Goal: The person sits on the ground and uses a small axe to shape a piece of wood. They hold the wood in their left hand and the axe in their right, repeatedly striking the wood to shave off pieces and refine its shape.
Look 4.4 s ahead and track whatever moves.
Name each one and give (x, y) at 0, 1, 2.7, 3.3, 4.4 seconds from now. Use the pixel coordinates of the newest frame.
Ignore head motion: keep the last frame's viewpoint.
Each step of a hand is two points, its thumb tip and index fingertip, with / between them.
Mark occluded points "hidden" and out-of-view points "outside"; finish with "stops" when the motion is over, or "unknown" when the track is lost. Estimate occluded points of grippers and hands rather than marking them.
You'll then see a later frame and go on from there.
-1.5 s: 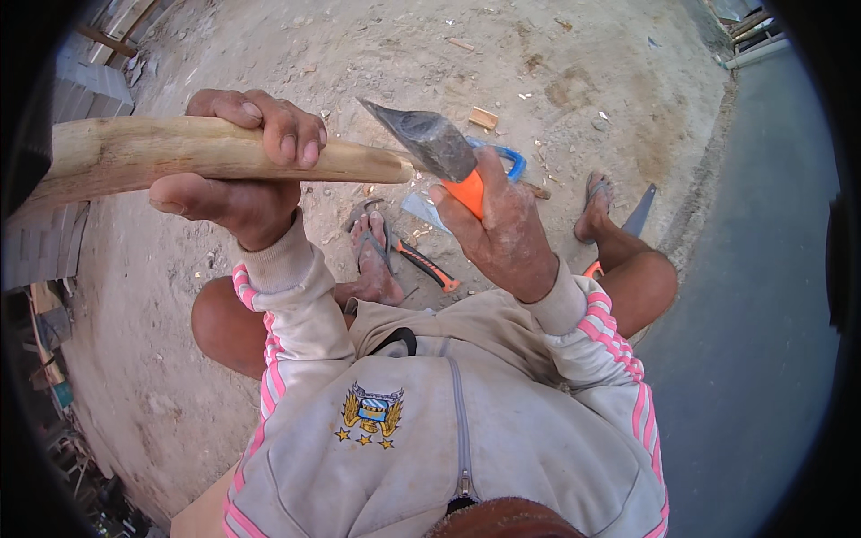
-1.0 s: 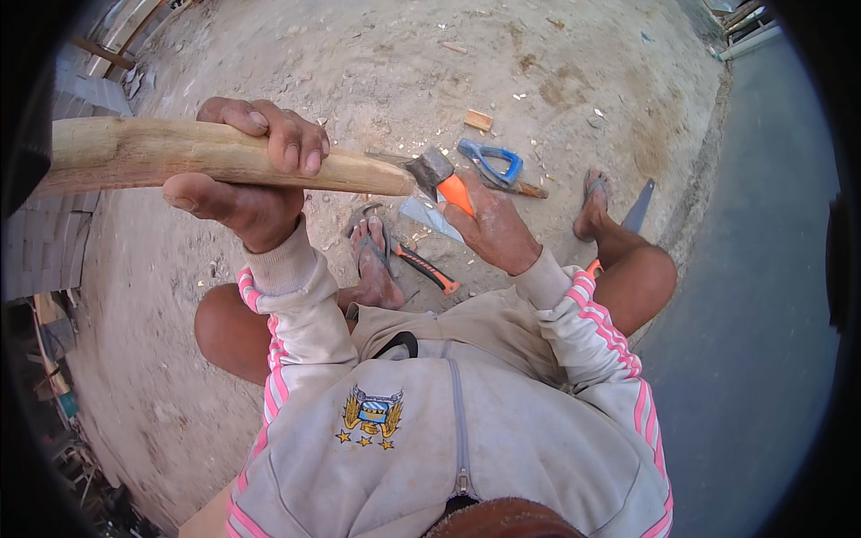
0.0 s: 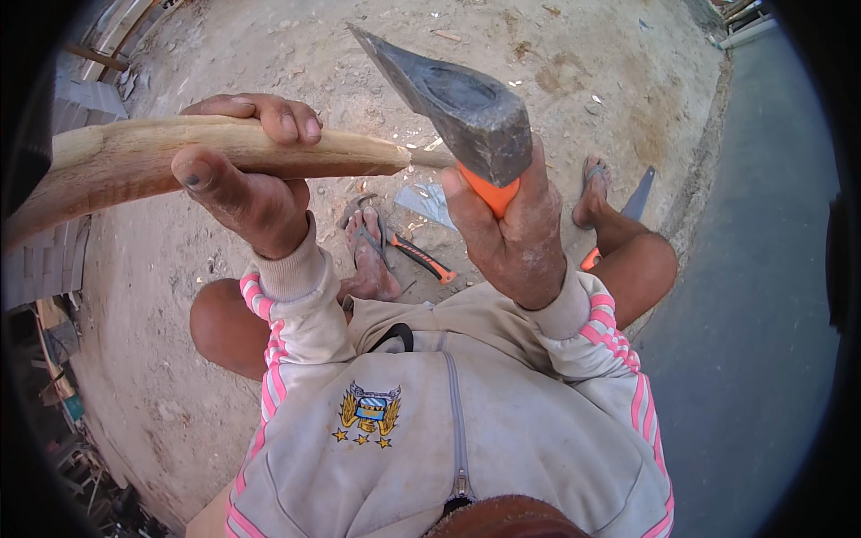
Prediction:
small axe with orange and black handle: (482, 161) (454, 168) (441, 155) (422, 152) (476, 134)
wooden handle with metal blade: (175, 148) (176, 175) (182, 153) (166, 165) (142, 171)
left hand: (164, 193)/(244, 103) (147, 290)/(234, 132) (154, 227)/(228, 107) (227, 126)/(239, 109) (205, 117)/(192, 107)
right hand: (438, 180)/(458, 144) (444, 191)/(462, 163) (438, 175)/(455, 149) (417, 170)/(435, 145) (430, 157)/(453, 128)

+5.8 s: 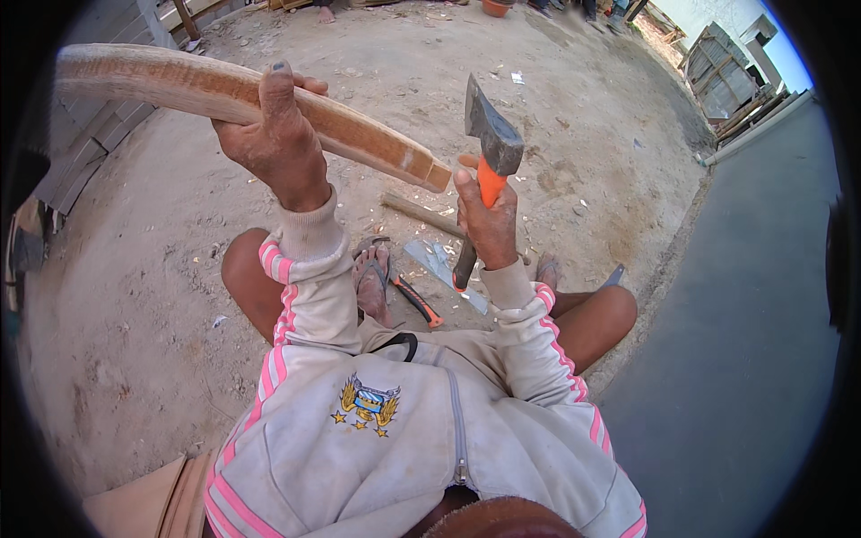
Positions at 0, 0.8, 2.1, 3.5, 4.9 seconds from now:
small axe with orange and black handle: (491, 178) (540, 72) (628, 140) (650, 166) (636, 159)
wooden handle with metal blade: (235, 94) (344, 122) (418, 73) (465, 120) (473, 111)
left hand: (281, 71)/(265, 80) (332, 117)/(347, 116) (491, 72)/(485, 61) (545, 122)/(514, 127) (551, 104)/(541, 106)
right hand: (458, 175)/(459, 172) (503, 73)/(498, 80) (609, 126)/(607, 131) (635, 155)/(628, 163) (642, 144)/(613, 150)

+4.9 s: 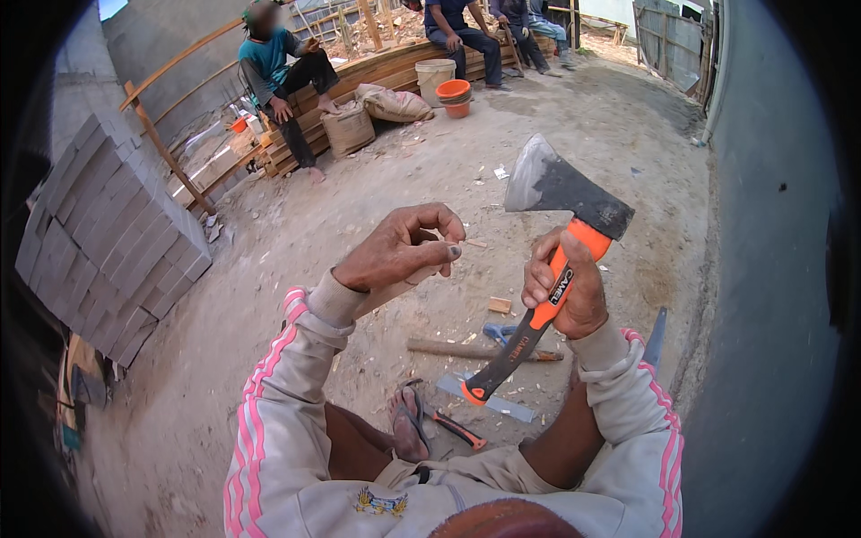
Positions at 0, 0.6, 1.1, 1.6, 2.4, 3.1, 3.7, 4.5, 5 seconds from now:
small axe with orange and black handle: (572, 253) (635, 265) (622, 271) (605, 262) (576, 386) (605, 449) (584, 432) (602, 454) (564, 424)
wooden handle with metal blade: (393, 292) (405, 296) (240, 236) (374, 180) (477, 308) (505, 346) (524, 358) (521, 354) (519, 350)
left hand: (460, 250)/(458, 252) (445, 277)/(444, 278) (210, 72)/(207, 85) (297, 137)/(325, 107) (450, 337)/(439, 296) (487, 396)/(481, 358) (509, 404)/(510, 367) (503, 417)/(504, 374) (499, 417)/(502, 376)
right hand: (571, 234)/(546, 256) (636, 233)/(618, 246) (627, 235)/(612, 246) (588, 244)/(581, 242) (539, 403)/(557, 361) (543, 462)/(581, 432) (539, 454)/(564, 439) (544, 470)/(560, 459) (535, 454)/(548, 434)

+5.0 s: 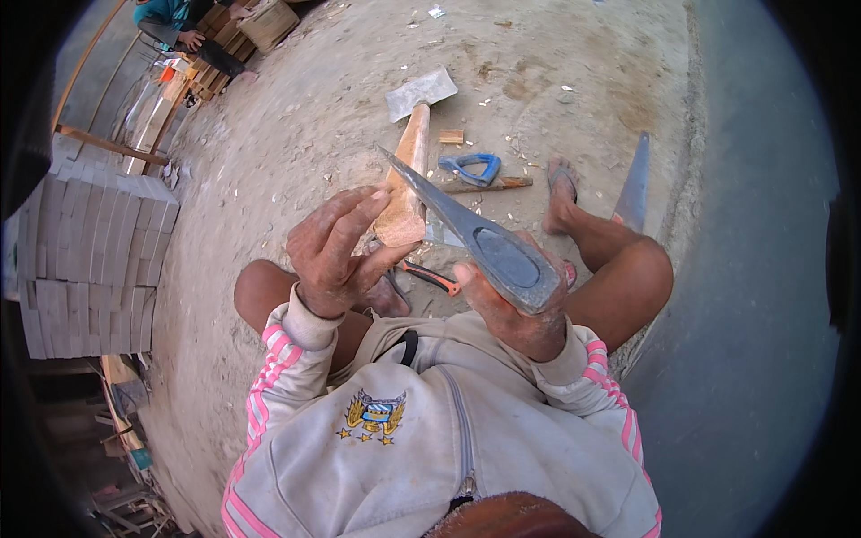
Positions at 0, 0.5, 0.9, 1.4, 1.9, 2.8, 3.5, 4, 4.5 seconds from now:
small axe with orange and black handle: (495, 250) (538, 279) (531, 261) (533, 274) (482, 258) (450, 234) (437, 232) (469, 235) (461, 174)
wooden handle with metal blade: (410, 159) (404, 165) (395, 173) (381, 174) (372, 173) (357, 172) (339, 180) (347, 189) (345, 124)
left hand: (414, 250)/(387, 194) (414, 254)/(385, 200) (408, 259)/(378, 205) (397, 264)/(364, 212) (388, 266)/(356, 218) (380, 269)/(347, 226) (371, 269)/(336, 227) (376, 269)/(343, 225) (336, 176)/(312, 116)
right hand: (463, 295)/(474, 266) (470, 309)/(481, 270) (468, 298)/(486, 260) (444, 293)/(465, 262) (452, 297)/(458, 267) (435, 279)/(435, 248) (425, 273)/(422, 248) (430, 285)/(421, 247) (398, 189)/(409, 166)

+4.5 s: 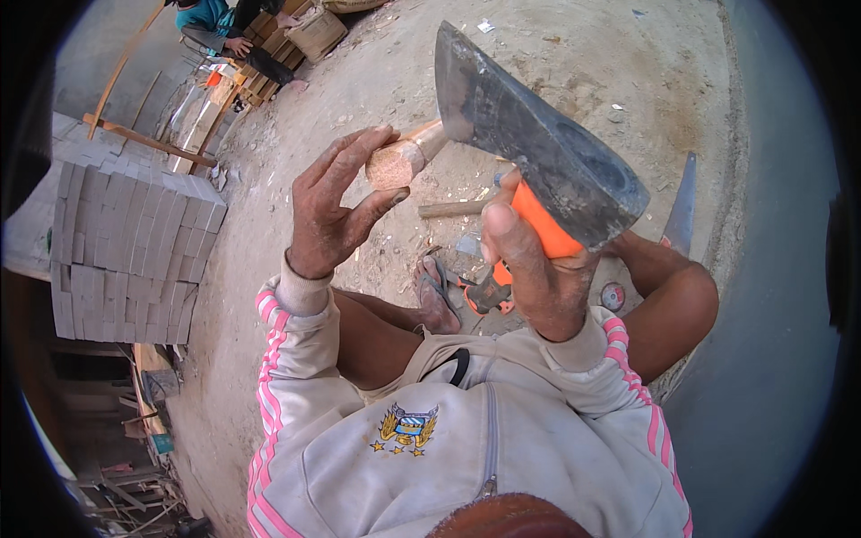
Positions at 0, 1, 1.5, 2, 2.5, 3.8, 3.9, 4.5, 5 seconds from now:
small axe with orange and black handle: (545, 202) (599, 214) (546, 171) (605, 206) (556, 175) (593, 226) (554, 193) (583, 204) (543, 188)
wooden handle with metal blade: (422, 143) (461, 116) (449, 127) (482, 120) (482, 124) (488, 119) (482, 127) (480, 131) (469, 151)
left hand: (412, 194)/(390, 132) (453, 160)/(425, 104) (463, 162)/(440, 108) (478, 165)/(457, 109) (485, 165)/(467, 110) (485, 170)/(467, 121) (486, 170)/(468, 119) (478, 186)/(462, 134) (477, 201)/(458, 149)
right hand: (486, 214)/(494, 191) (509, 237)/(536, 183) (505, 215)/(519, 174) (528, 223)/(552, 188) (518, 213)/(536, 180) (525, 239)/(539, 211) (514, 221)/(530, 193) (524, 224)/(540, 194) (512, 221)/(523, 195)

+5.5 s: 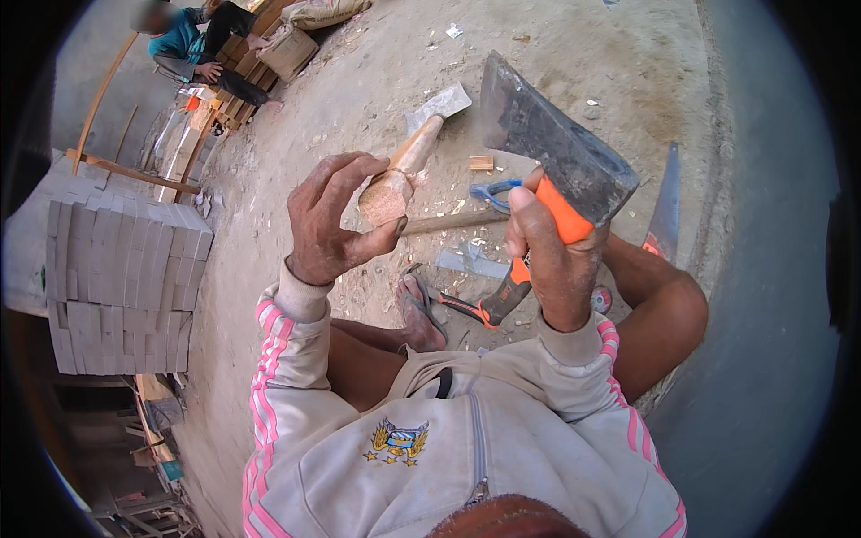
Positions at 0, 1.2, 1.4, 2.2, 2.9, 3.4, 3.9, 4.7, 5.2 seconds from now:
small axe with orange and black handle: (558, 202) (626, 207) (647, 221) (670, 274) (672, 292) (682, 292) (672, 286) (663, 287) (663, 281)
wooden handle with metal blade: (410, 156) (317, 108) (295, 155) (539, 210) (631, 241) (646, 246) (590, 254) (541, 288) (531, 298)
left hand: (402, 217)/(387, 168) (210, 118)/(234, 94) (172, 136)/(205, 120) (574, 141)/(515, 110) (627, 295)/(567, 249) (654, 304)/(586, 220) (560, 304)/(520, 219) (508, 357)/(465, 304) (599, 332)/(565, 293)
right hand: (509, 199)/(515, 189) (622, 172)/(621, 171) (647, 189)/(646, 182) (680, 239)/(674, 238) (686, 255)/(681, 252) (699, 256)/(691, 258) (691, 250)/(680, 254) (688, 244)/(678, 251) (692, 241)/(677, 260)

